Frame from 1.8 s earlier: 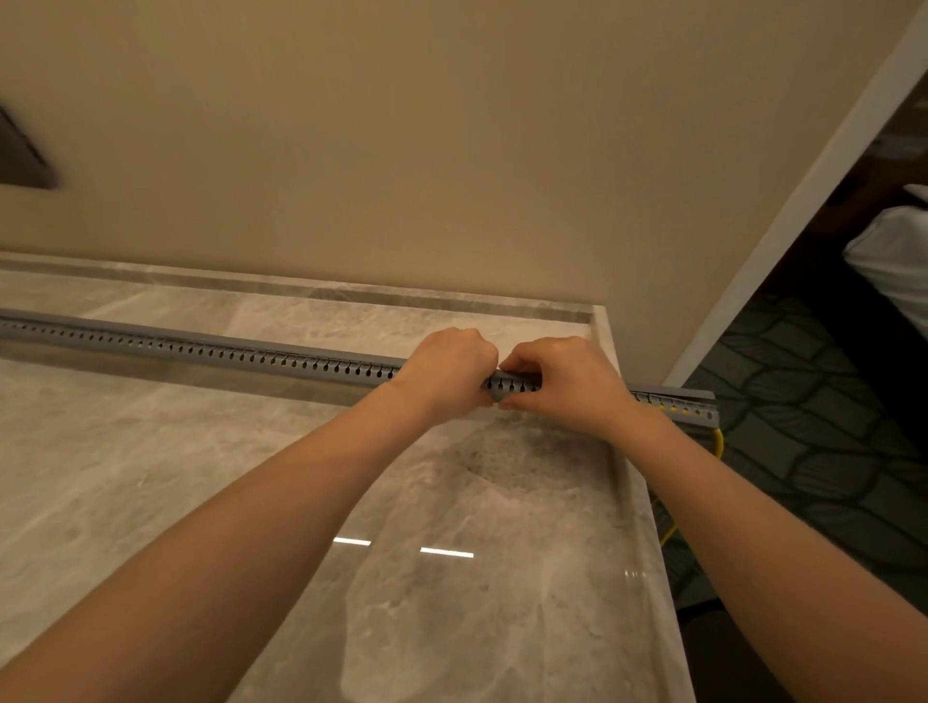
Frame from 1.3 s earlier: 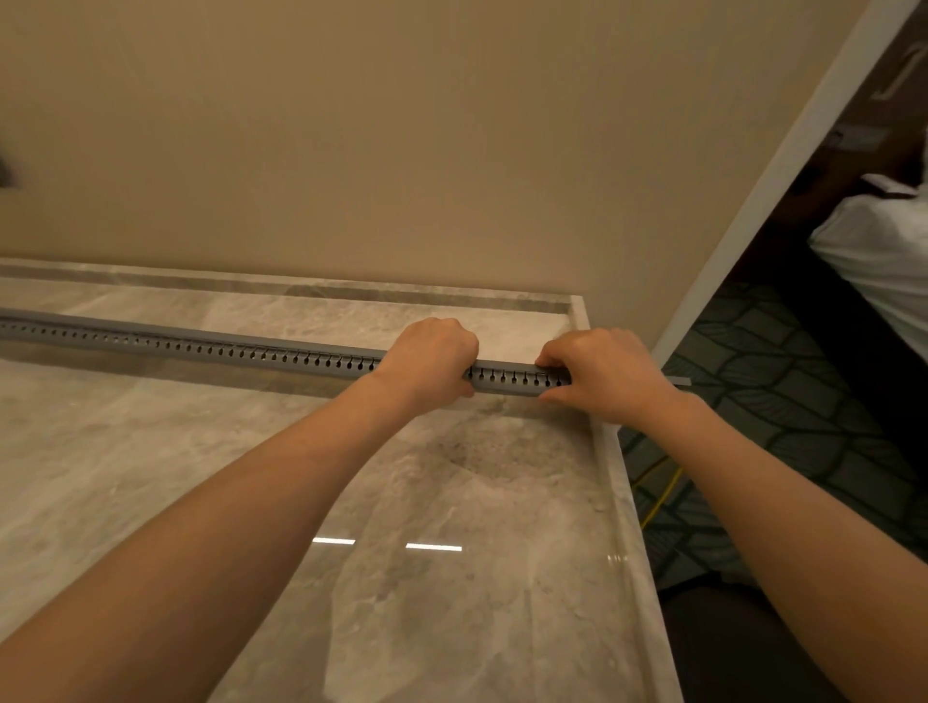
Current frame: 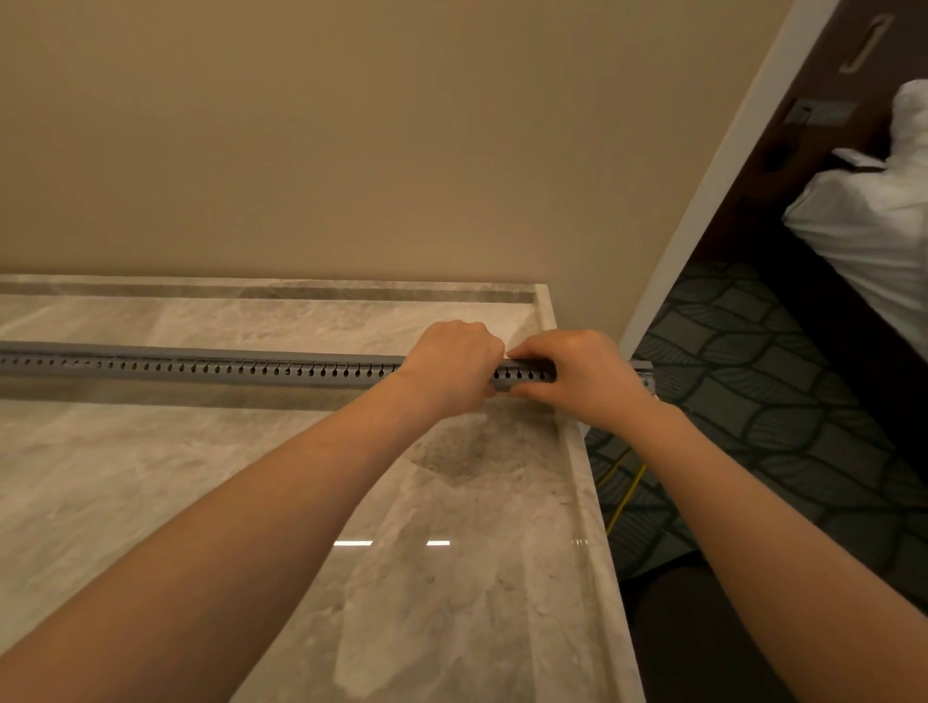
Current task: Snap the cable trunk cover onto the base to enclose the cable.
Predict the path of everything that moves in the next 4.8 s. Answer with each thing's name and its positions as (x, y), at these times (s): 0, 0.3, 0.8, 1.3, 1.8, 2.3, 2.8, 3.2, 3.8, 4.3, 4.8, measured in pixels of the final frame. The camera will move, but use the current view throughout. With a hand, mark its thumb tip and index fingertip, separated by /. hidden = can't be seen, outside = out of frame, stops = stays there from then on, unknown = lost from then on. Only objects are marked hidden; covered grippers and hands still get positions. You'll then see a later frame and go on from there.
gray slotted cable trunk with cover: (319, 370) (325, 372) (335, 368) (359, 363) (375, 371) (378, 369) (370, 362) (361, 366) (376, 370) (375, 361) (337, 358)
left hand: (500, 371)/(483, 356) (497, 374)/(479, 361) (498, 372)/(479, 362) (555, 373)/(517, 354) (552, 375)/(508, 365) (561, 375)/(532, 359) (560, 374)/(536, 357) (543, 356)/(489, 369) (529, 351)/(494, 377) (545, 328)/(514, 356) (499, 353)/(460, 358)
right hand: (506, 382)/(506, 358) (556, 385)/(556, 353) (555, 381)/(562, 356) (556, 379)/(560, 351) (617, 393)/(614, 353) (619, 395)/(616, 362) (561, 344)/(593, 370) (572, 325)/(584, 360) (563, 327)/(585, 363) (573, 316)/(582, 360) (551, 331)/(575, 362)

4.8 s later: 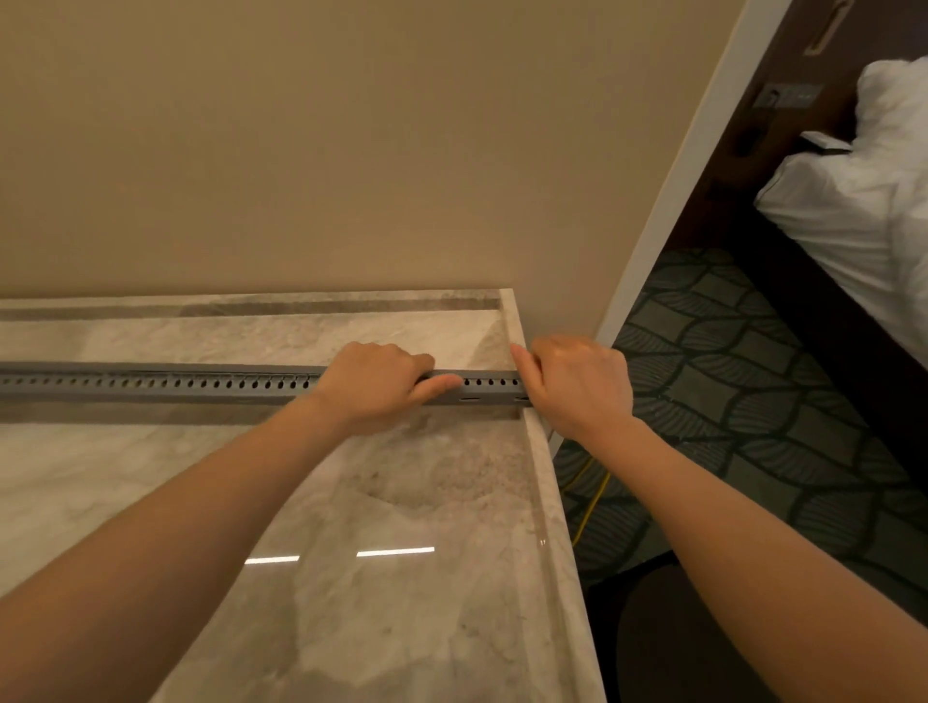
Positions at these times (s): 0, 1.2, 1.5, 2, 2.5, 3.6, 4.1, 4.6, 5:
gray slotted cable trunk with cover: (283, 384) (120, 371) (139, 338) (151, 300) (122, 306) outside outside outside outside
yellow cable: (609, 501) (609, 501) (609, 501) (609, 501) (609, 501) (609, 501) outside outside outside
left hand: (461, 369)/(421, 374) (39, 383)/(62, 360) (55, 366)/(66, 320) (70, 334)/(44, 302) (28, 357)/outside outside outside outside outside
right hand: (517, 342)/(544, 373) (216, 389)/(220, 361) (256, 360)/(229, 322) (226, 301)/(226, 275) (235, 321)/(219, 278) outside outside outside outside

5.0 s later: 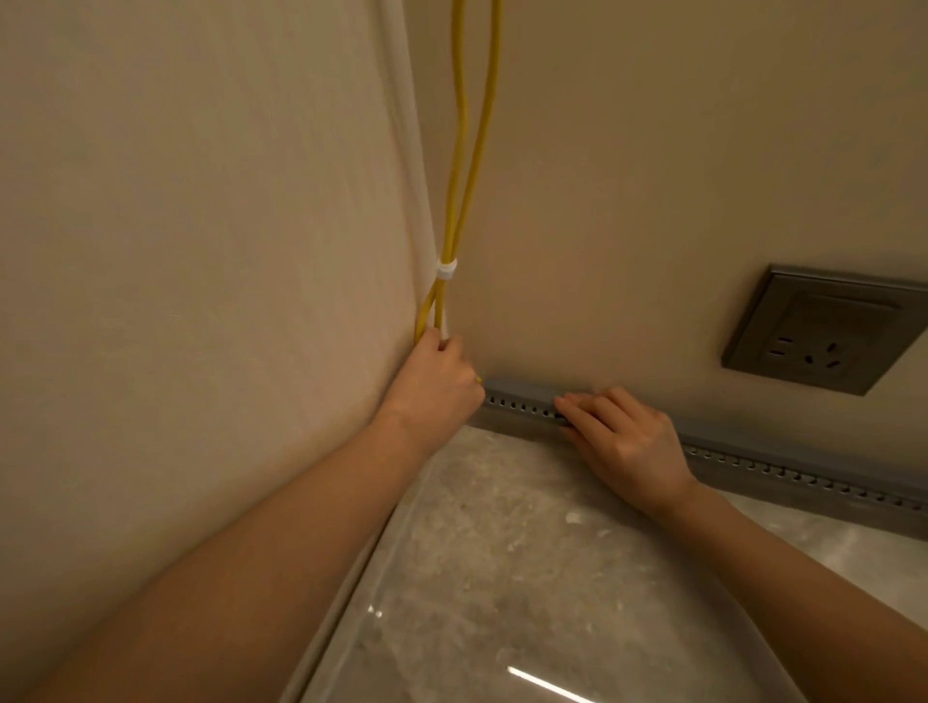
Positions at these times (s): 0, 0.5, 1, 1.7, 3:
gray slotted cable trunk with cover: (710, 458) (722, 465) (718, 466) (714, 455) (848, 475)
yellow cable: (450, 255) (417, 268) (430, 262) (428, 262) (423, 255)
left hand: (461, 377)/(460, 381) (454, 416)/(459, 413) (465, 378)/(467, 380) (466, 395)/(456, 406) (603, 409)/(641, 448)
right hand: (567, 413)/(565, 396) (560, 419)/(558, 405) (550, 418)/(548, 409) (547, 406)/(543, 400) (734, 427)/(711, 448)

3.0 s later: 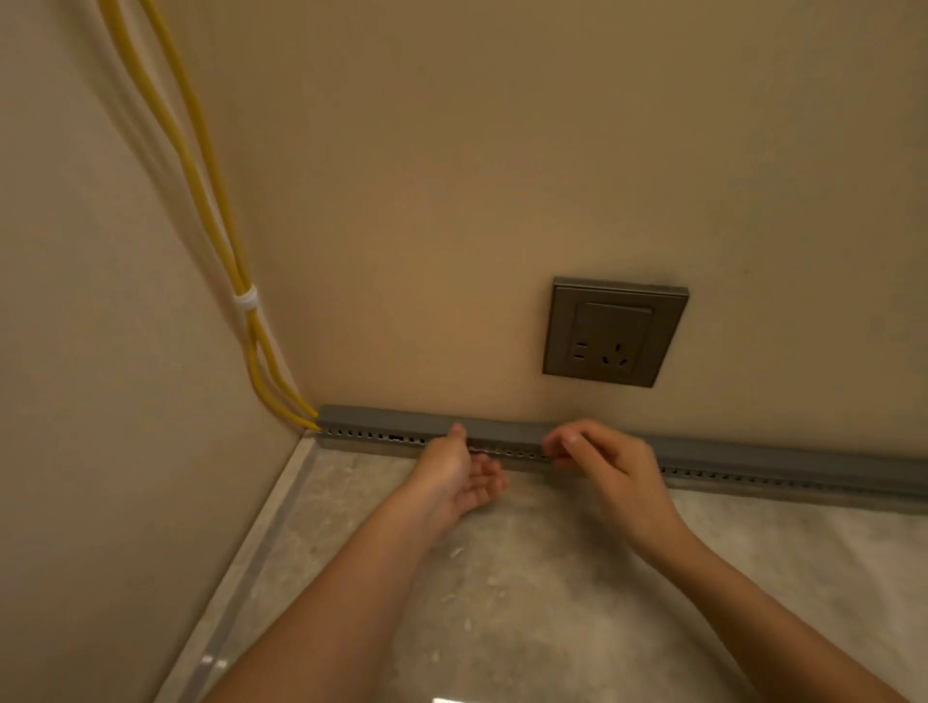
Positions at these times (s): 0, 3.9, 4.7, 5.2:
gray slotted cable trunk with cover: (652, 459) (773, 464) (799, 466) (835, 469)
left hand: (457, 424)/(490, 459) (642, 436)/(630, 450) (820, 448)/(828, 478) (822, 445)/(870, 481)
right hand: (557, 429)/(542, 451) (884, 464)/(888, 479) (846, 457)/(835, 475) (921, 462)/outside

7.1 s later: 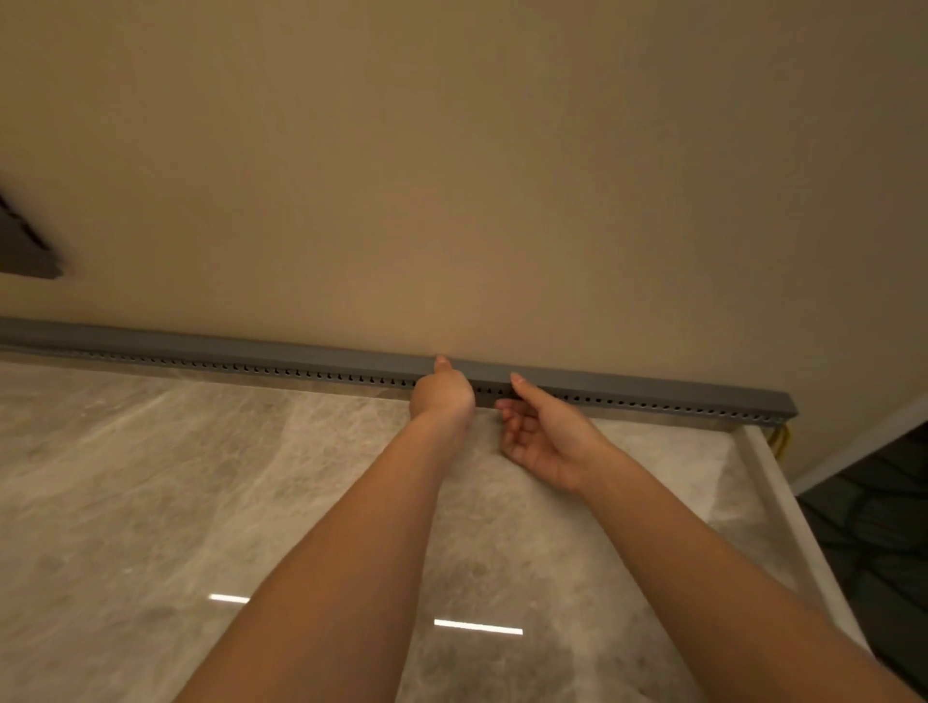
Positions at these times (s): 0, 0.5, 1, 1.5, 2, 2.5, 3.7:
gray slotted cable trunk with cover: (384, 370) (393, 370) (424, 373) (453, 378) (453, 379) (463, 381) (428, 380)
left hand: (431, 360)/(447, 385) (438, 357)/(447, 395) (492, 360)/(507, 416) (552, 369)/(604, 415) (555, 367)/(558, 406) (554, 367)/(591, 416) (455, 392)/(476, 372)
right hand: (505, 376)/(497, 403) (591, 375)/(574, 404) (592, 379)/(577, 393) (590, 380)/(585, 394) (784, 399)/(782, 402) (774, 397)/(771, 418) (664, 414)/(669, 400)

